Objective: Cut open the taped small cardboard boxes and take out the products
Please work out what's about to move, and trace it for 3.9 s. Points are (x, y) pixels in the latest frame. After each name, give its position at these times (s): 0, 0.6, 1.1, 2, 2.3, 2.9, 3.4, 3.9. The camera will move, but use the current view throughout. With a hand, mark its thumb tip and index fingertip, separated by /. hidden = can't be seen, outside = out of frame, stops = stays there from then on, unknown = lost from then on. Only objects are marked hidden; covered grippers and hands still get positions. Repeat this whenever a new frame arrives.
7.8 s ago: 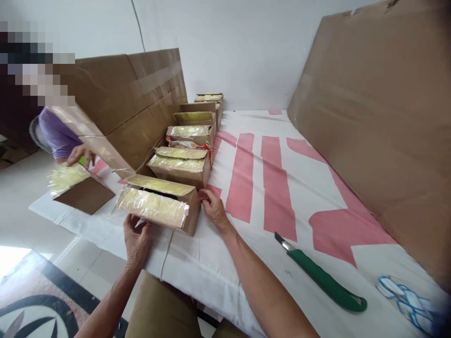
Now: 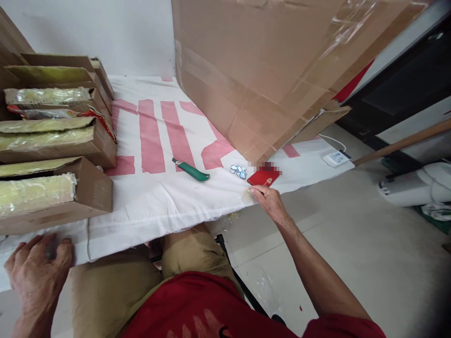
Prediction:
small cardboard box with yellow tape: hidden outside outside outside (128, 226) (169, 189) (158, 195) (158, 195)
right hand: (252, 189)/(247, 191) (251, 182)/(254, 185) (171, 210)/(180, 214) (33, 326)/(5, 279) (175, 233)/(177, 206) (190, 202)/(199, 183) (216, 205)/(206, 203) (193, 256)/(177, 228)

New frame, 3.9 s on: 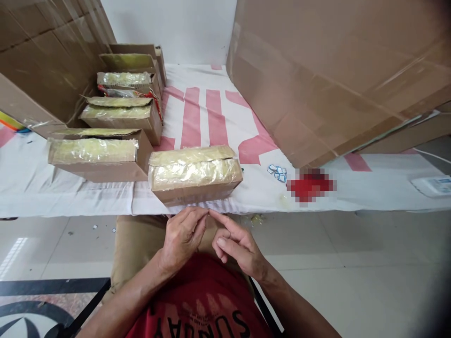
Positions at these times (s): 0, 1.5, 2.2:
left hand: (204, 215)/(212, 215) (212, 228)/(213, 236) (205, 226)/(209, 228)
right hand: (219, 237)/(206, 209) (218, 221)/(216, 226) (218, 216)/(219, 227)

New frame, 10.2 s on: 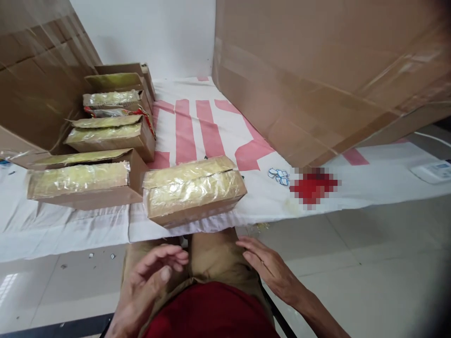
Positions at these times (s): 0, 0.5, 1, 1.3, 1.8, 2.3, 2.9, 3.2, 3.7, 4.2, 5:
small cardboard box with yellow tape: (194, 191) (194, 191) (200, 186) (201, 187) (199, 187) (194, 188) (199, 187) (193, 189) (187, 191) (195, 189) (200, 197)
green utility knife: hidden (206, 152) (206, 152) (206, 152) (206, 152) (206, 152) (206, 152) (234, 162) (195, 180) (274, 168) (261, 199)
left hand: (169, 261)/(175, 247) (141, 219)/(140, 223) (159, 197)/(140, 180) (159, 198)/(142, 179) (158, 199)/(154, 176) (158, 199)/(147, 178) (160, 196)/(159, 177) (164, 199)/(157, 176) (164, 201)/(158, 177) (164, 199)/(159, 178) (165, 214)/(160, 215)
right hand: (247, 247)/(239, 256) (273, 231)/(267, 234) (233, 183)/(228, 174) (231, 178)/(228, 178) (237, 177)/(234, 174) (237, 176)/(232, 168) (232, 163)/(232, 169) (241, 168)/(238, 160) (203, 179)/(208, 178) (275, 169)/(279, 162) (248, 174)/(234, 158)

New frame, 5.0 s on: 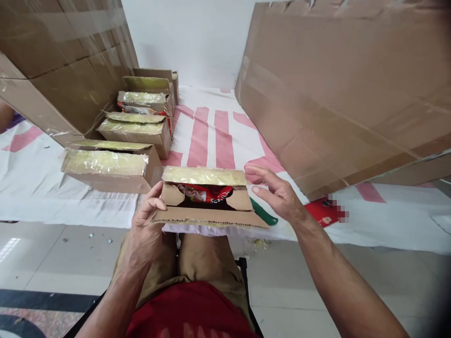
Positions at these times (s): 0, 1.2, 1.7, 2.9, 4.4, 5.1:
small cardboard box with yellow tape: (206, 198) (205, 194) (200, 196) (217, 163) stops
red snack packet: (206, 193) (206, 193) (199, 193) (183, 209) (129, 179) (139, 157)
left hand: (172, 207)/(166, 208) (170, 210)/(165, 216) (172, 210)/(168, 212) (147, 198)/(140, 190) (138, 185)/(124, 190) (149, 162)/(137, 164)
right hand: (253, 187)/(242, 170) (235, 157)/(236, 164) (211, 196)/(209, 193) (203, 207)/(195, 208) (161, 194)/(151, 187) (165, 199)/(157, 189)

